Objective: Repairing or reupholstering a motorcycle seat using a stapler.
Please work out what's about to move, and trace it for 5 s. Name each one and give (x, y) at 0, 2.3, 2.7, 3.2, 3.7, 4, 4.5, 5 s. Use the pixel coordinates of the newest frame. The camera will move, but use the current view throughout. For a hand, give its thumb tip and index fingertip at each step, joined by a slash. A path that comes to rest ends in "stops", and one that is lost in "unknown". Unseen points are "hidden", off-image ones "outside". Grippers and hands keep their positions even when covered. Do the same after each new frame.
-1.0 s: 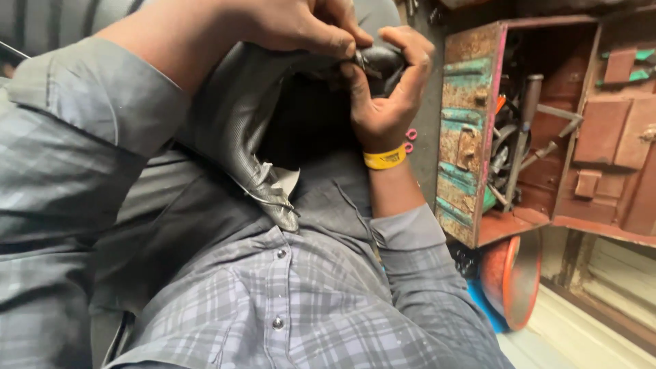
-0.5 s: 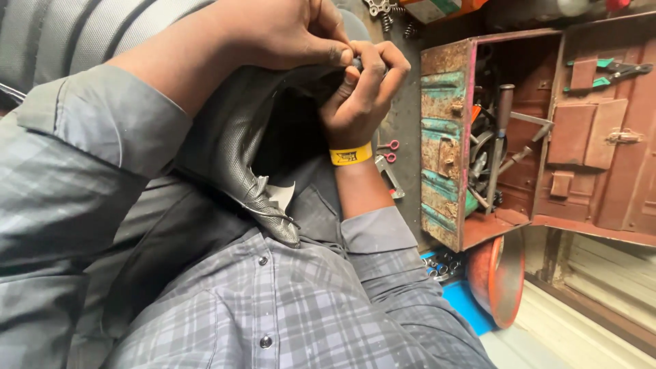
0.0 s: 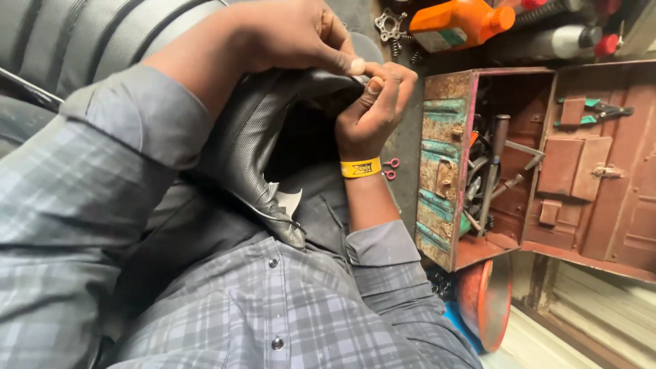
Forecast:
black ribbed motorcycle seat: (123, 36) hidden (123, 78) (133, 82) (142, 85) (147, 88) (140, 102) (138, 103)
metal staple gun: hidden (393, 199) (377, 147) (382, 139) (385, 139) (385, 136) (377, 162) (389, 162)
right hand: (372, 74)/(367, 66) (403, 207)/(404, 193) (369, 174)/(384, 151) (370, 162)/(392, 140) (371, 149)/(393, 142) (368, 141)/(399, 142) (372, 182)/(385, 152) (369, 181)/(391, 160)

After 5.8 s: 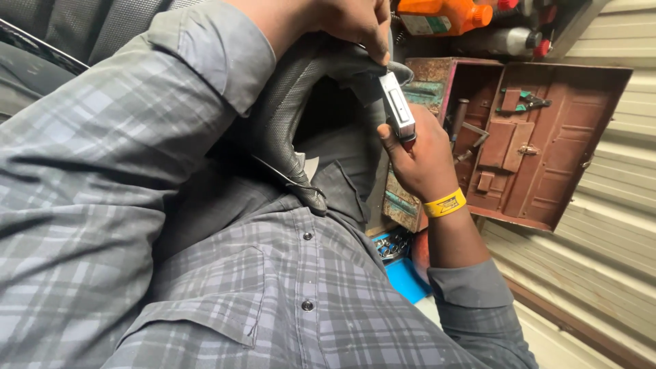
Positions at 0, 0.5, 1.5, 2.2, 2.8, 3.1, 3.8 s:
black ribbed motorcycle seat: (108, 29) (120, 26) (104, 19) (105, 12) outside outside outside
metal staple gun: (398, 107) (400, 103) (390, 104) (384, 109) (392, 125) (382, 135) hidden
left hand: (381, 60)/(381, 49) (383, 55)/(384, 47) (382, 55)/(380, 44) (382, 52)/(375, 43) (371, 12)/(359, 5) outside outside
right hand: (376, 128)/(392, 108) (375, 122)/(393, 105) (367, 122)/(386, 113) (358, 121)/(386, 112) (375, 134)/(394, 119) (378, 141)/(384, 132) outside

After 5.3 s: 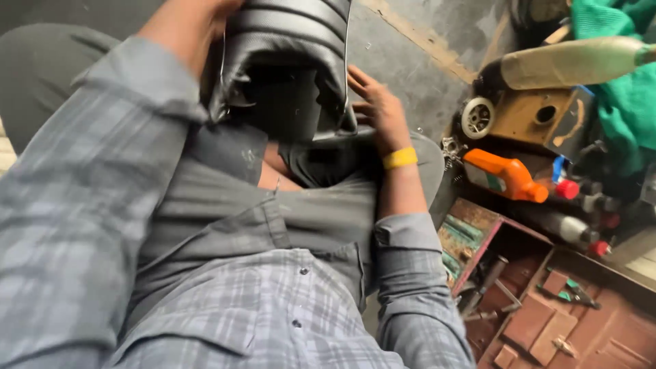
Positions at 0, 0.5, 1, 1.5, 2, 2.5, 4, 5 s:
black ribbed motorcycle seat: (287, 21) (270, 15) (287, 32) (295, 16) outside outside outside outside
right hand: (364, 86)/(367, 61) (347, 66)/(328, 62) (330, 125)/(341, 59) (333, 104)/(350, 64) (357, 61)/(347, 52) (351, 26)/(329, 29) (319, 60)/(363, 8) (326, 40)/(330, 42)

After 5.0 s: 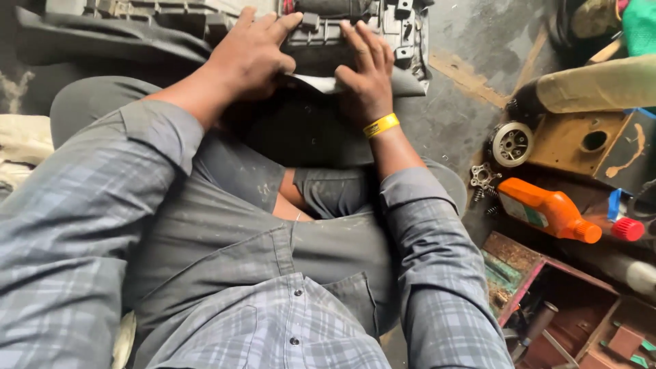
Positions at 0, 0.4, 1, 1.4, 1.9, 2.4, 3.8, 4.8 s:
black ribbed motorcycle seat: (231, 21) (222, 11) (321, 40) (256, 84) (252, 25) outside (275, 66) (336, 48)
left hand: (275, 77)/(282, 73) (286, 56)/(286, 54) (294, 82)/(306, 68) (304, 69)/(302, 56) (228, 102)/(247, 28) (251, 75)/(254, 8) (280, 69)/(274, 57) (296, 78)/(303, 59)
right hand: (339, 74)/(343, 77) (350, 54)/(354, 60) (343, 55)/(347, 54) (346, 56)/(353, 60) (267, 93)/(277, 54) (289, 47)/(288, 47) (444, 302)/(444, 296) (390, 183)/(380, 161)

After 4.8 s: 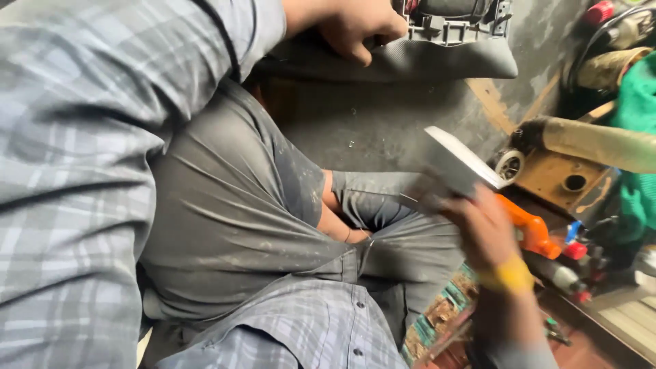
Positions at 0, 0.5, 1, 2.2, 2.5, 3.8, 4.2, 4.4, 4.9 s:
black ribbed motorcycle seat: (420, 41) outside outside outside outside (427, 8) (426, 14) (419, 18) (427, 20)
metal staple gun: (453, 169) (339, 88) (336, 88) (348, 98) (353, 89) (335, 120) (335, 103) (335, 107) (336, 90)
left hand: (363, 57)/(379, 38) (371, 55)/(391, 40) (367, 54)/(395, 44) (363, 52)/(393, 42) (390, 61)/(398, 46) (375, 46)/(380, 36) (369, 50)/(379, 43) (371, 55)/(379, 47) (401, 36)/(398, 36)
right hand: (459, 208)/(450, 183) (351, 87)/(329, 94) (318, 82)/(329, 102) (359, 99)/(340, 108) (349, 81)/(352, 99) (332, 125)/(334, 135) (337, 94)/(329, 113) (333, 90)/(330, 111) (321, 102)/(336, 118)

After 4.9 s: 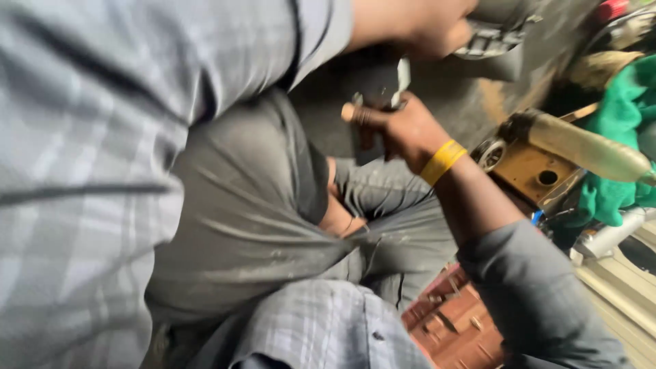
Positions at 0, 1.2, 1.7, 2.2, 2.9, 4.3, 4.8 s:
black ribbed motorcycle seat: (487, 36) hidden hidden hidden (451, 46) (463, 58) (454, 58)
metal staple gun: (376, 103) (373, 135) (375, 115) (379, 97) (393, 106) (409, 101) (421, 98)
right hand: (358, 114)/(369, 131) (378, 158)/(375, 155) (386, 128)/(377, 124) (344, 116)/(362, 121) (397, 123)/(390, 120) (397, 130)/(401, 120) (408, 120)/(412, 116)

